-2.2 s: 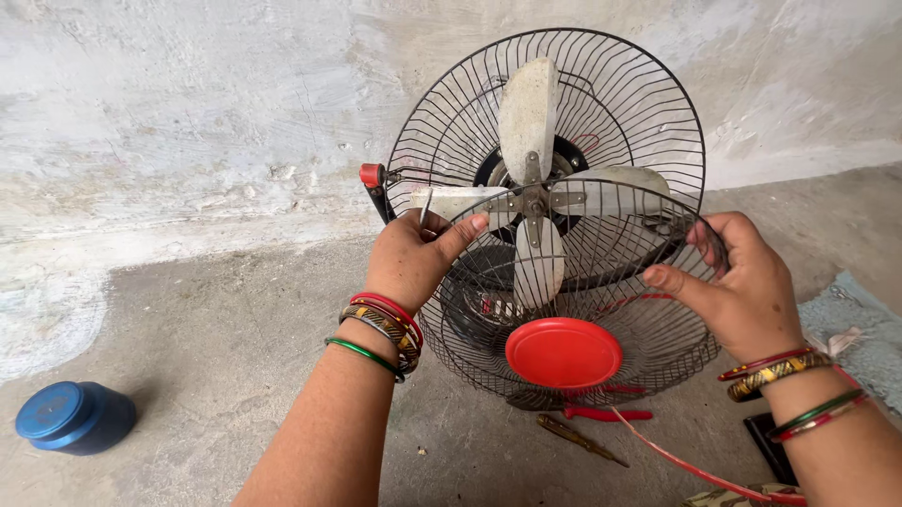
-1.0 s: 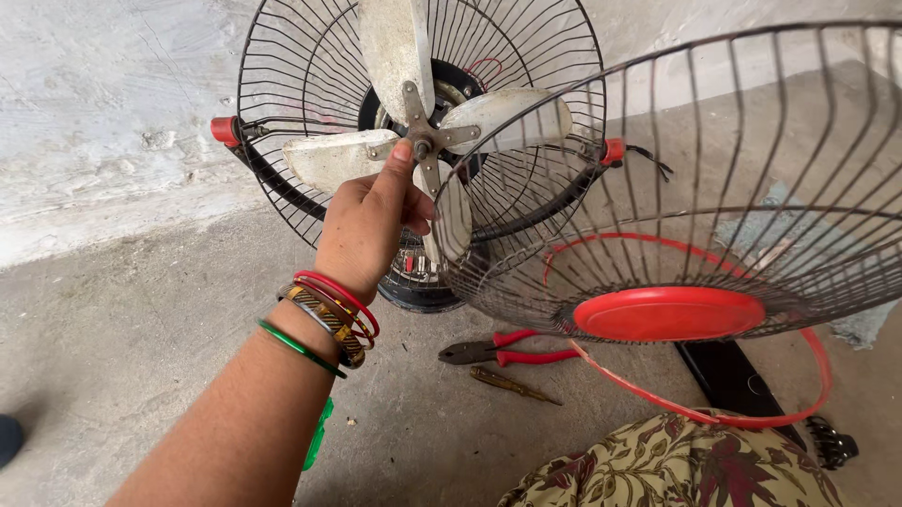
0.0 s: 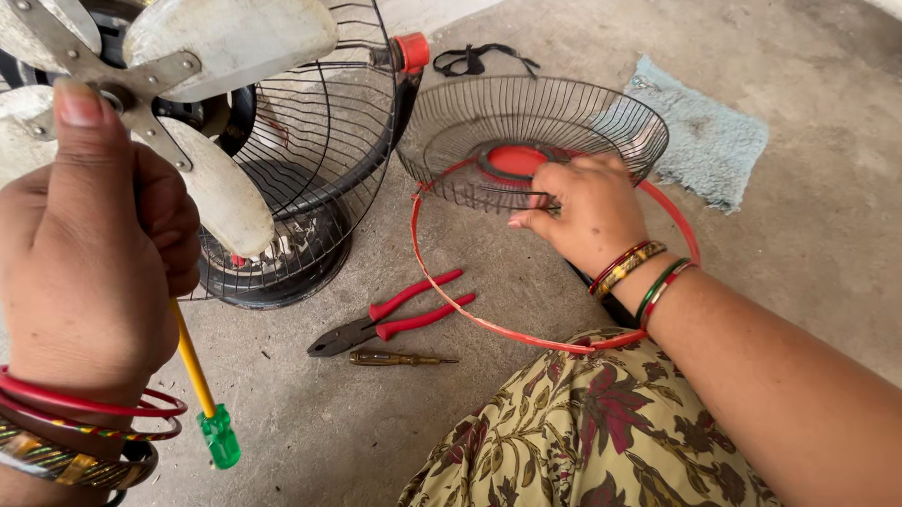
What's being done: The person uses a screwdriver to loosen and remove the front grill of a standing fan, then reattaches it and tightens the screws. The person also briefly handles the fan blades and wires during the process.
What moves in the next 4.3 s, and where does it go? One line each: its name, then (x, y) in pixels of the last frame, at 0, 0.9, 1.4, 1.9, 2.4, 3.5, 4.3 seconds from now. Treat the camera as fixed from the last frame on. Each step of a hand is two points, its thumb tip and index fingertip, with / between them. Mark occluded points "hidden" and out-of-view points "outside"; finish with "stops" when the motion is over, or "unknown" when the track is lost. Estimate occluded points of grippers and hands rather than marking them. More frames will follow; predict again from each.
black wire front grill with red centre cap: (528, 145) (141, 249) stops
long yellow screwdriver with green handle: (190, 359) (171, 360) (55, 362) outside outside outside outside
black table fan with four pale blades: (110, 96) (27, 97) outside outside outside outside (82, 149)
left hand: (75, 92)/(162, 236) (112, 117)/(184, 222) (228, 208)/(249, 228) (24, 243)/outside outside/(44, 198) outside outside
right hand: (513, 218)/(540, 204) (429, 192)/(436, 171) (198, 197)/(183, 173) (253, 177)/(246, 187) (201, 170)/(191, 197) outside (52, 97)/outside

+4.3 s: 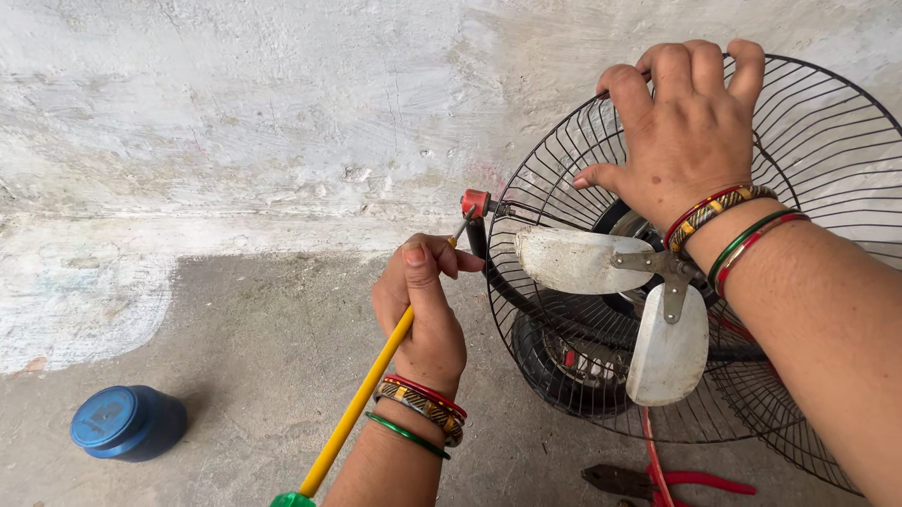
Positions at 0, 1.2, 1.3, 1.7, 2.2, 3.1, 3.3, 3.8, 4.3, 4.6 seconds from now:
long yellow screwdriver with green handle: (369, 386) (389, 385) (388, 386) (403, 390) (410, 391) (412, 394) (420, 391) (437, 392) (371, 364) (372, 362)
left hand: (412, 243)/(452, 272) (421, 253)/(455, 269) (421, 253)/(454, 267) (435, 256)/(462, 270) (437, 257)/(466, 273) (437, 258)/(467, 277) (445, 261)/(473, 286) (452, 267)/(480, 289) (397, 266)/(436, 275) (410, 257)/(444, 264)
right hand: (576, 179)/(611, 88) (569, 179)/(603, 93) (568, 178)/(603, 92) (568, 181)/(603, 90) (567, 178)/(603, 88) (567, 178)/(603, 90) (568, 179)/(605, 93) (559, 154)/(621, 112) (580, 143)/(643, 117) (582, 143)/(645, 119)

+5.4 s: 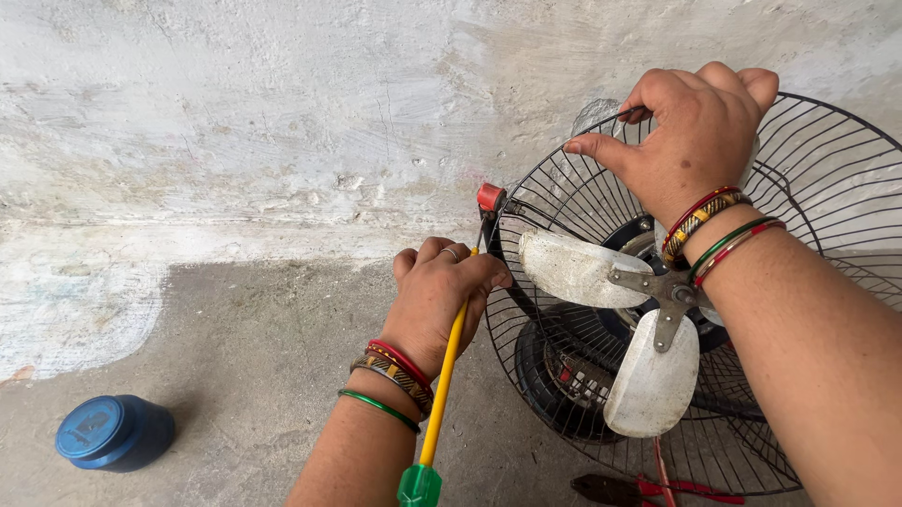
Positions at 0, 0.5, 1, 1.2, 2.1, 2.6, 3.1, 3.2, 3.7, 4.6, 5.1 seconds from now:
long yellow screwdriver with green handle: (445, 373) (453, 377) (457, 391) (452, 321) (392, 371) (461, 372) (515, 471) (532, 471) (513, 394) (494, 410) (494, 410)
black table fan with four pale blades: (676, 293) (681, 285) (685, 282) (687, 282) (685, 285) (674, 280) (657, 302) (662, 315) (633, 333) (678, 331) (674, 266)
left hand: (483, 289)/(501, 284) (466, 301)/(499, 280) (476, 289)/(482, 288) (476, 275)/(489, 284) (453, 285)/(479, 230) (535, 277)/(562, 230) outside (619, 493)/(646, 494) (571, 409)/(596, 403) (628, 506)/(639, 491) (647, 471)/(641, 455)
right hand: (583, 152)/(641, 133) (586, 152)/(621, 123) (597, 138)/(625, 129) (601, 135)/(623, 130) (582, 168)/(610, 116) (591, 213)/(604, 114) (682, 357)/(697, 299) (681, 386)/(701, 328) (681, 389)/(712, 345) (687, 400)/(710, 349) (668, 398)/(677, 333)

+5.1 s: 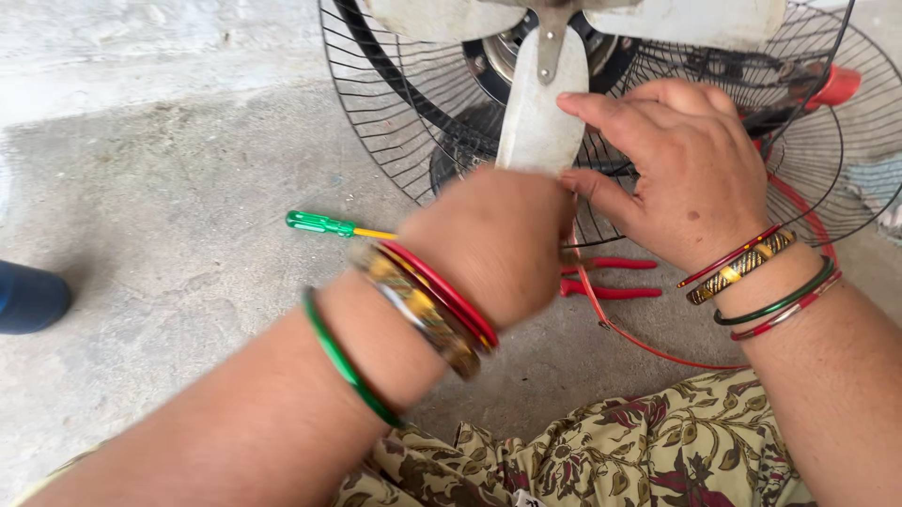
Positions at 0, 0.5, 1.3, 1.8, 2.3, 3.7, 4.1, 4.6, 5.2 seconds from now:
small amber tester screwdriver: (567, 256) outside (225, 46) (290, 94) (318, 99) (321, 96) (324, 103) (307, 106) (309, 95)
black table fan with four pale blades: (554, 14) (554, 4) (555, 21) (560, 51) (562, 56) stops
left hand: (544, 261)/(542, 251) outside (265, 18)/(259, 27) (310, 58)/(301, 44) (343, 74)/(329, 55) (348, 63)/(332, 44) (353, 72)/(338, 50) (315, 55)/(331, 54) (348, 63)/(344, 39)
right hand: (563, 183)/(566, 104) (549, 139)/(554, 86) (379, 7)/outside (390, 35)/outside (383, 36)/outside stops

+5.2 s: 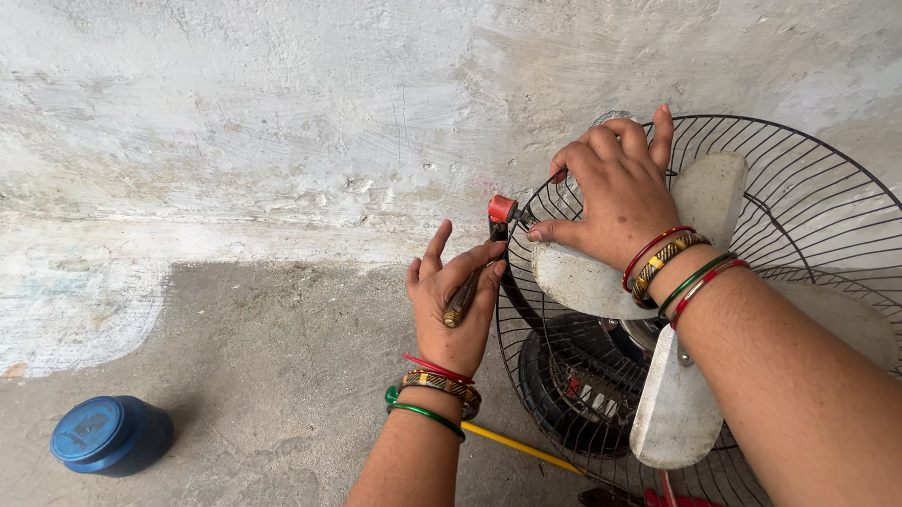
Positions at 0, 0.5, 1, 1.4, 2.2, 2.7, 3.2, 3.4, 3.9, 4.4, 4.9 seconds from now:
small amber tester screwdriver: (468, 289) (472, 282) (466, 288) (481, 248) (479, 247) (479, 241) (477, 239) (473, 247) stops
black table fan with four pale blades: (689, 304) (688, 292) (679, 285) (679, 285) (679, 285) (680, 288) (683, 297) stops
left hand: (503, 268)/(502, 249) (509, 266)/(485, 249) (504, 269)/(489, 239) (493, 266)/(472, 213) (473, 242)/(473, 263) (477, 242)/(486, 274) (473, 249)/(473, 271) (475, 258)/(464, 259) (471, 249)/(470, 255) (469, 261)/(469, 229) (470, 246)/(475, 241)
right hand: (529, 243)/(556, 181) (529, 242)/(531, 185) (475, 310)/(446, 291) (473, 301)/(452, 287) (463, 293)/(450, 279) (506, 201)/(493, 173) (509, 201)/(501, 189) stops

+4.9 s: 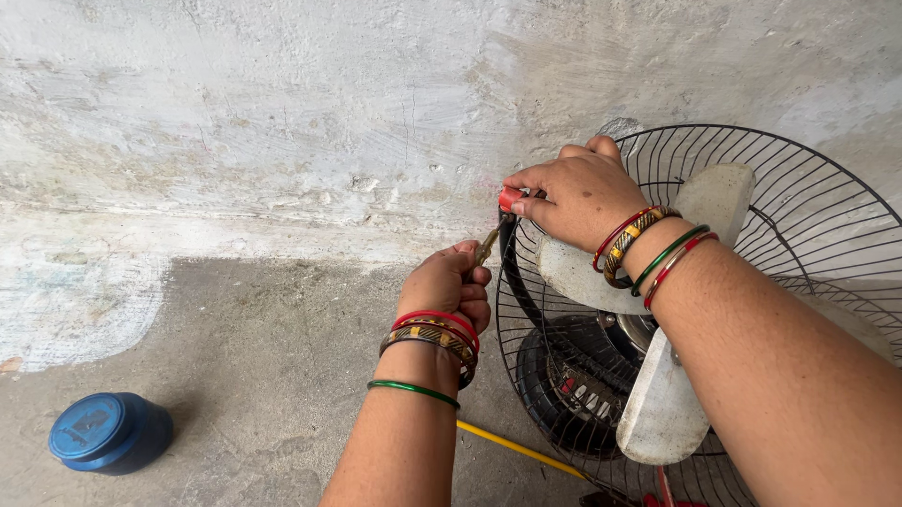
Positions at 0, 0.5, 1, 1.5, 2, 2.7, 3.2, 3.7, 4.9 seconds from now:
left hand: (475, 246)/(480, 241) (483, 247)/(468, 248) (491, 243)/(479, 256) (481, 246)/(469, 246) (486, 252)/(471, 246) (486, 256)/(471, 248) (481, 244)/(469, 264) (486, 246)/(471, 256) (489, 249)/(472, 271)

